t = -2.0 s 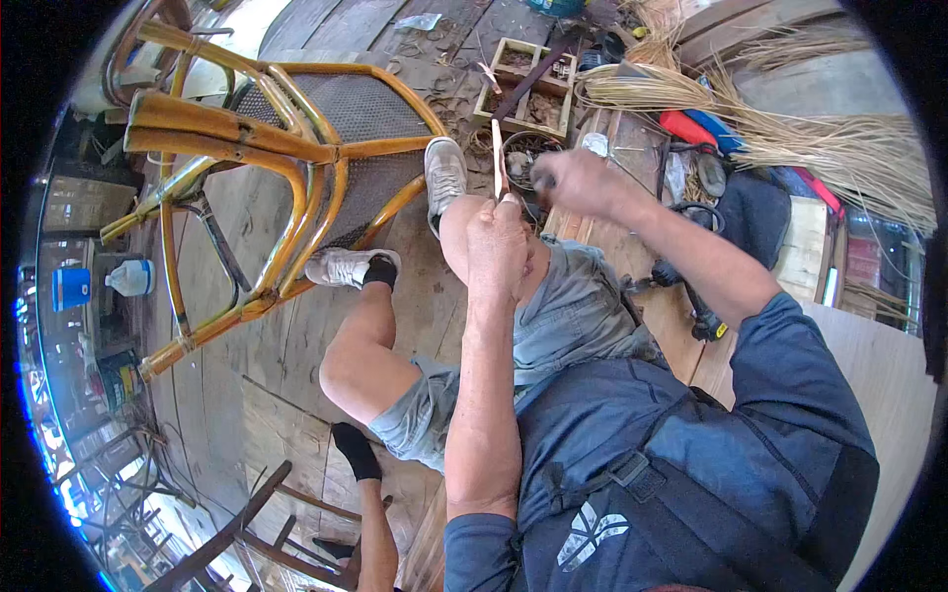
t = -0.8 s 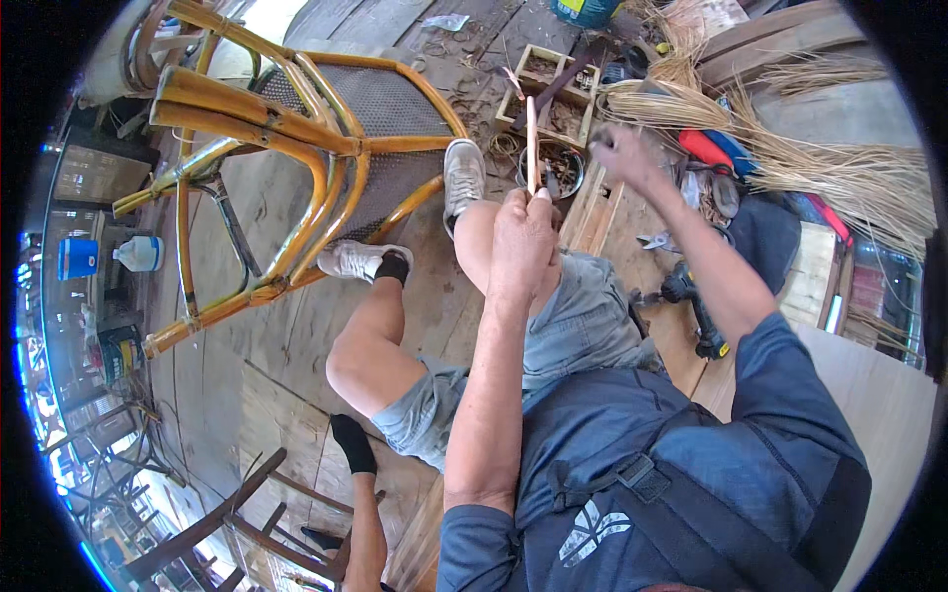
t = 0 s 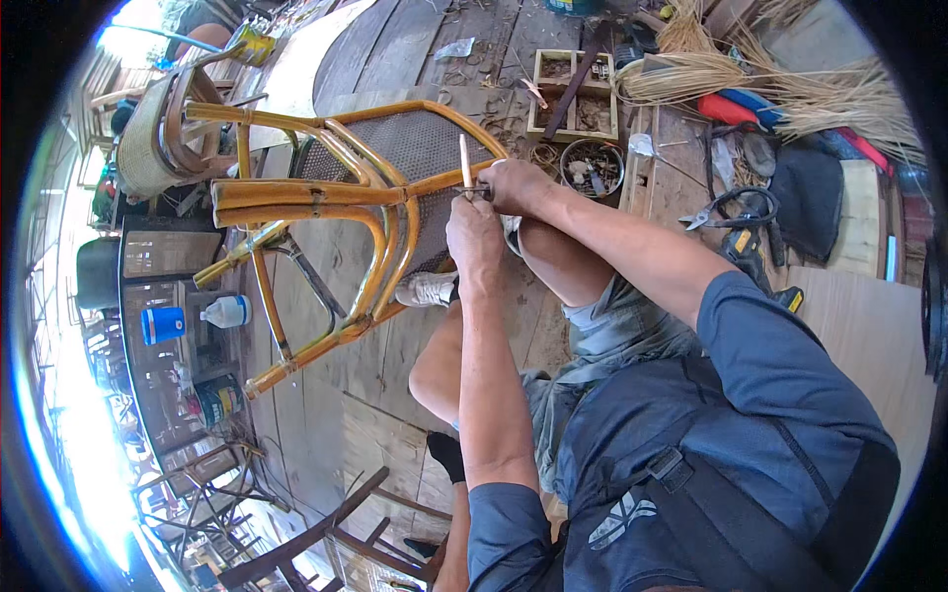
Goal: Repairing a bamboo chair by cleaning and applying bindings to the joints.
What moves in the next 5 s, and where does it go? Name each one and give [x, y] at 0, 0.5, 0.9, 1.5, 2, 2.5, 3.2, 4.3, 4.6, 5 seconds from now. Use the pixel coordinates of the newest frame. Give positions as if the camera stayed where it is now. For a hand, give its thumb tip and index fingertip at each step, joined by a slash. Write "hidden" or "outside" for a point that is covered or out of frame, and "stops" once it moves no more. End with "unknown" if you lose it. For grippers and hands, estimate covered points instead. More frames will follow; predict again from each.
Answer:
tapered bamboo stick: [465, 170] [509, 201] [490, 165] [480, 195] [506, 228] [479, 197] [474, 205] [481, 196] [491, 198] [480, 203]
small dark metal spokeshave: [476, 189] [547, 144] [502, 180] [501, 173] [499, 178] [497, 183] [526, 160] [501, 176] [497, 183] [504, 161]
left hand: [476, 194]/[476, 208] [512, 224]/[515, 238] [496, 185]/[496, 195] [487, 215]/[493, 230] [505, 258]/[508, 270] [491, 213]/[495, 227] [483, 228]/[493, 242] [490, 214]/[496, 223] [500, 206]/[509, 216] [480, 228]/[491, 233]
right hand: [483, 195]/[490, 188] [545, 157]/[550, 154] [507, 189]/[507, 180] [504, 183]/[507, 177] [524, 177]/[531, 178] [504, 192]/[508, 185] [526, 167]/[530, 163] [509, 182]/[512, 177] [512, 186]/[513, 180] [507, 173]/[511, 168]

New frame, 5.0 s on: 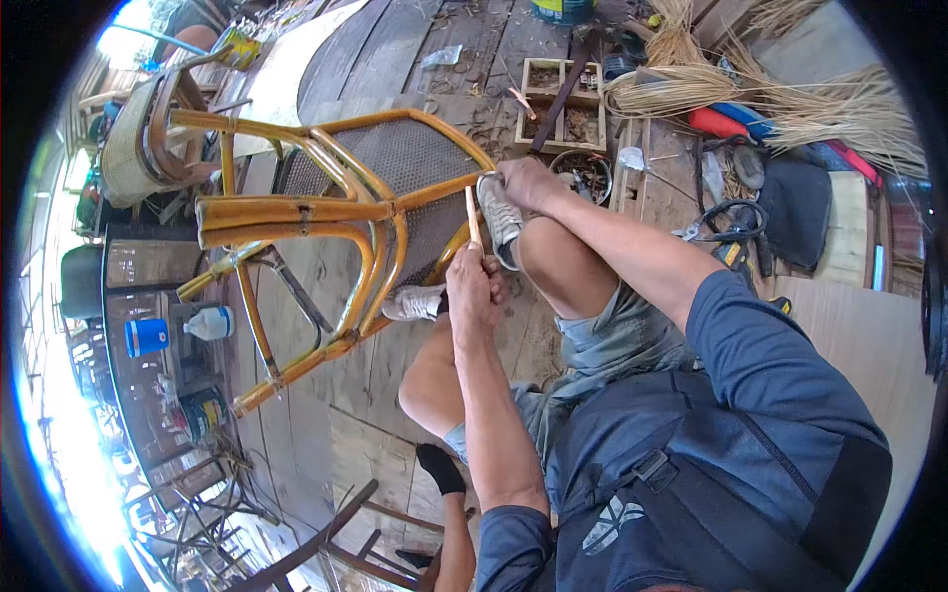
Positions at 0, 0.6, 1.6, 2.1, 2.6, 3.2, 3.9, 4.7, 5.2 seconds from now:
tapered bamboo stick: [472, 222] [496, 238] [471, 203] [466, 192] [475, 200] [410, 246] [432, 195] [474, 247] [501, 250]
small dark metal spokeshave: [495, 176] [538, 167] [480, 202] [487, 183] [487, 199] [542, 173] [441, 223] [541, 189] [524, 163]
left hand: [472, 247]/[483, 252] [501, 269]/[510, 256] [487, 218]/[494, 223] [482, 224]/[481, 226] [486, 220]/[490, 227] [433, 274]/[444, 289] [444, 222]/[451, 235] [477, 276]/[496, 285] [518, 289]/[508, 276]
right hand: [497, 188]/[502, 182] [530, 178]/[540, 176] [497, 199]/[501, 199] [491, 192]/[495, 189] [499, 201]/[502, 200] [543, 178]/[547, 174] [451, 218]/[455, 215] [538, 197]/[540, 187] [522, 169]/[525, 166]

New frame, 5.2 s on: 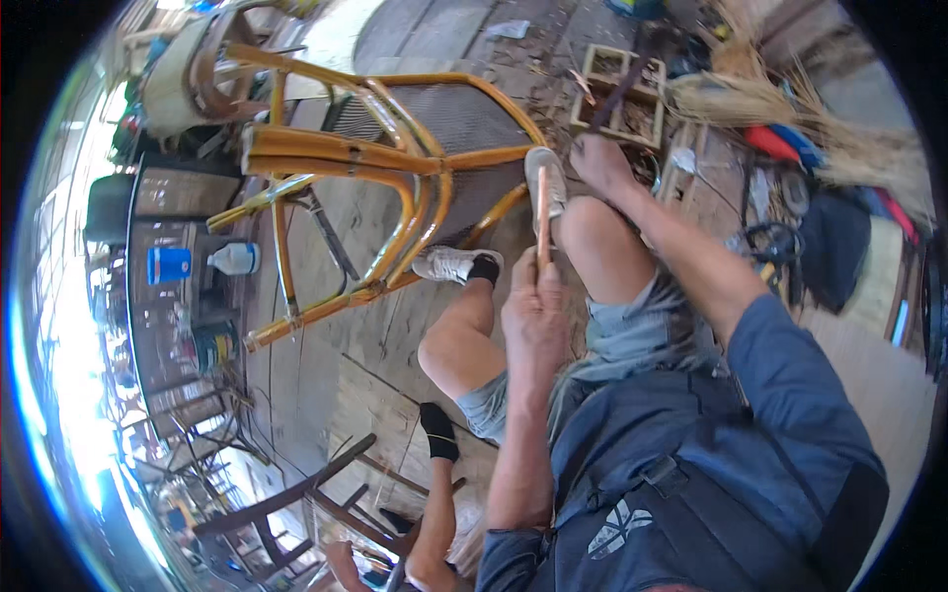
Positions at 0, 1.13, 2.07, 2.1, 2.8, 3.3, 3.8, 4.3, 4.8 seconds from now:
tapered bamboo stick: [544, 225] [475, 283] [480, 176] [472, 173] [396, 155] [378, 145] [403, 135] [420, 105] [413, 107]
small dark metal spokeshave: [576, 145] [690, 240] hidden hidden hidden hidden hidden hidden hidden
left hand: [555, 266]/[546, 252] [498, 302]/[510, 303] [251, 235]/[258, 218] [229, 227]/[234, 210] [210, 208]/[212, 185] [221, 198]/[227, 177] [312, 215]/[319, 204] [370, 165]/[391, 156] [374, 163]/[396, 150]
right hand: [574, 150]/[577, 149] [691, 243]/[696, 230] [511, 185]/[505, 173] [504, 182]/[497, 170] [423, 159]/[414, 151] [394, 133]/[400, 144] [429, 138]/[411, 120] [444, 103]/[418, 95] [428, 114]/[413, 95]

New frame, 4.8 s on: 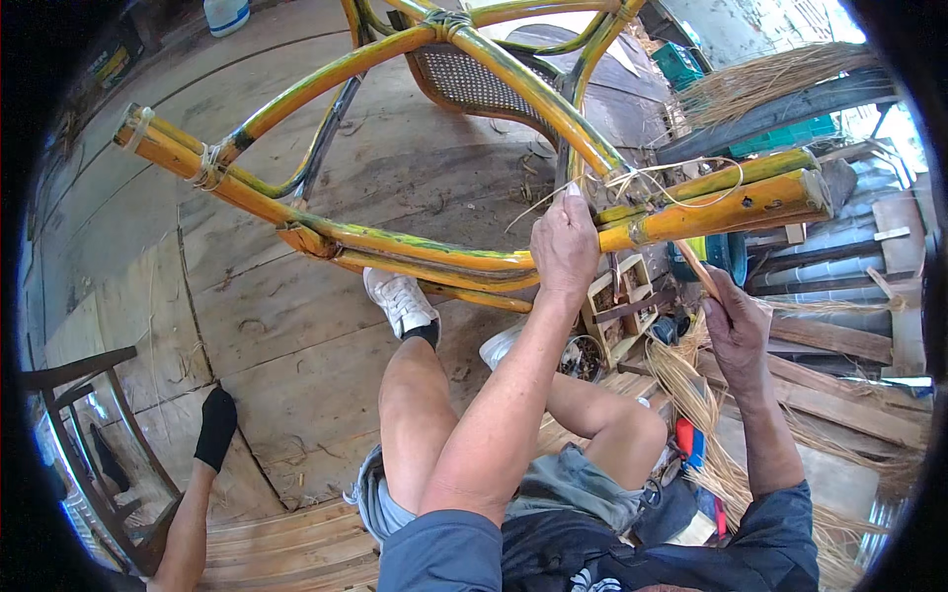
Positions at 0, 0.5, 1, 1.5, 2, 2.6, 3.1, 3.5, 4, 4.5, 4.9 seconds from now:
tapered bamboo stick: [701, 271] [702, 270] [688, 271] [682, 277] [670, 282] [644, 389] [653, 405] [653, 376] [615, 264] [644, 233] [637, 232]
small dark metal spokeshave: hidden hidden hidden hidden hidden [668, 477] [601, 463] [631, 459] [629, 461] [657, 447] [655, 445]
left hand: [572, 194]/[582, 207] [570, 193]/[580, 209] [549, 183]/[572, 210] [534, 176]/[563, 204] [554, 177]/[535, 139] [631, 396]/[614, 384] [643, 419]/[639, 424] [641, 414]/[639, 408] [646, 298]/[639, 286] [682, 265]/[689, 278] [670, 278]/[680, 295]
right hand: [707, 302]/[712, 269] [708, 298]/[708, 266] [698, 301]/[700, 269] [688, 317]/[701, 278] [693, 336]/[692, 317] [632, 427]/[650, 409] [586, 470]/[603, 456] [616, 462]/[625, 450] [616, 457]/[610, 459] [640, 445]/[641, 445] [640, 448]/[638, 453]

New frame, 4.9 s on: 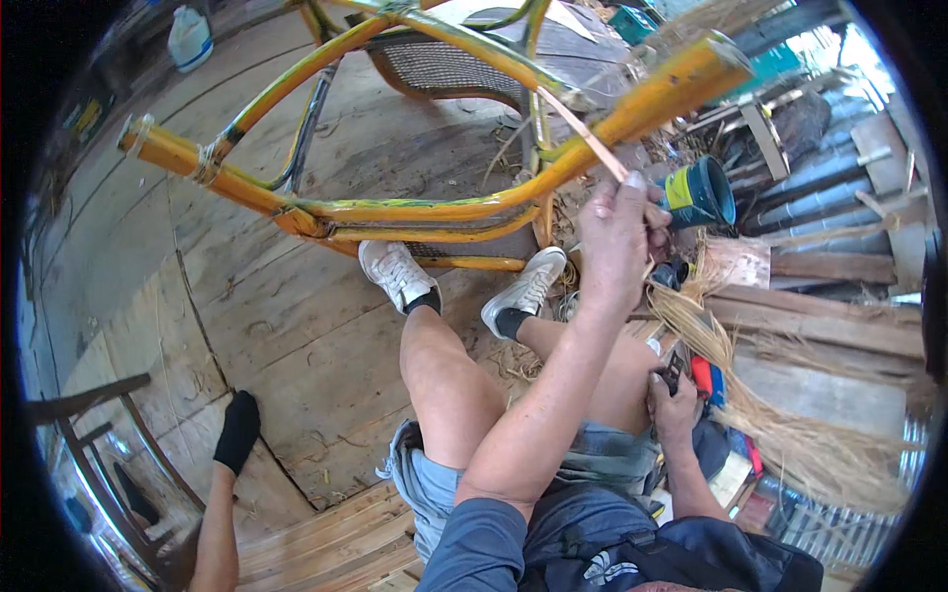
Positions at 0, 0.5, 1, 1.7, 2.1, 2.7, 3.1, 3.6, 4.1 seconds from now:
tapered bamboo stick: [595, 145] [675, 293] [660, 306] [651, 308] [661, 309] [667, 317] [661, 310] stops
small dark metal spokeshave: [671, 373] [691, 318] [656, 339] [647, 332] [675, 308] [698, 296] [660, 293] [647, 329] [641, 324]
left hand: [635, 179]/[650, 195] [665, 331]/[665, 343] [648, 340]/[633, 337] [639, 333]/[630, 345] [650, 333]/[643, 350] [660, 342]/[640, 346] [659, 342]/[640, 347] [651, 332]/[634, 332] [656, 340]/[640, 341]
right hand: [656, 376]/[655, 382] [677, 319]/[678, 303] [641, 340]/[640, 334] [630, 325]/[631, 320] [665, 306]/[663, 297] [684, 297]/[682, 296] [664, 304]/[663, 303] [647, 327]/[645, 322] [644, 321]/[642, 313]

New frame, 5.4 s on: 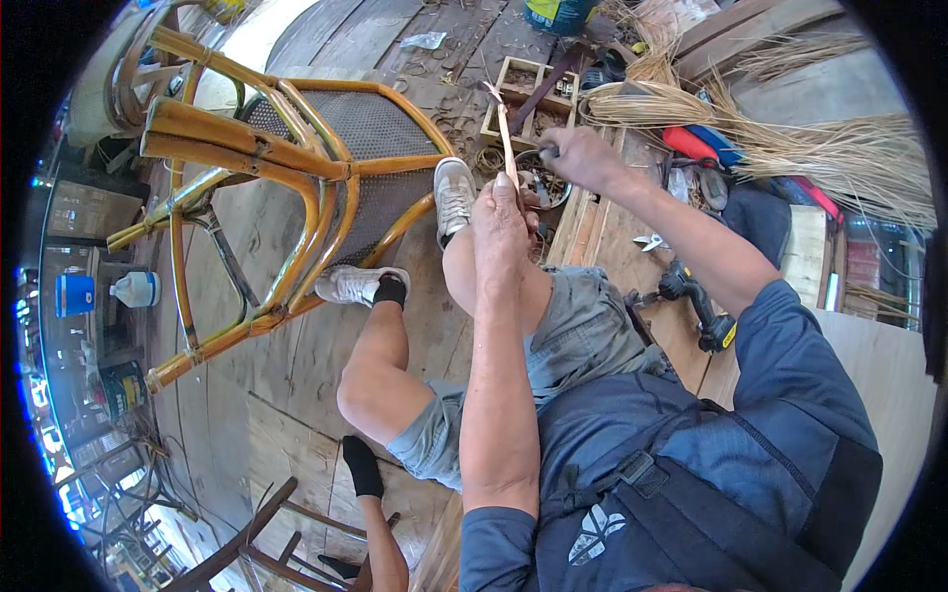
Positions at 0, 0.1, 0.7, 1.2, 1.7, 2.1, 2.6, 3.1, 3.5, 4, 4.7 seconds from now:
small dark metal spokeshave: [544, 148] [532, 161] [600, 82] [509, 168] [532, 156] [603, 82] [524, 174] [530, 167] [592, 98] [510, 160] [597, 96]
left hand: [503, 181]/[525, 188] [507, 180]/[527, 187] [520, 188]/[522, 198] [514, 183]/[509, 189] [518, 184]/[512, 193] [526, 185]/[522, 189] [515, 185]/[520, 183] [514, 186]/[525, 187] [513, 184]/[526, 195] [506, 180]/[516, 188] [516, 190]/[527, 197]
right hand: [546, 152]/[546, 145] [535, 168]/[535, 160] [593, 104]/[596, 103] [520, 169]/[524, 167] [543, 159]/[542, 152] [598, 96]/[602, 93] [529, 181]/[530, 172] [536, 168]/[529, 155] [576, 110]/[579, 105] [533, 147]/[535, 147] [586, 116]/[589, 117]

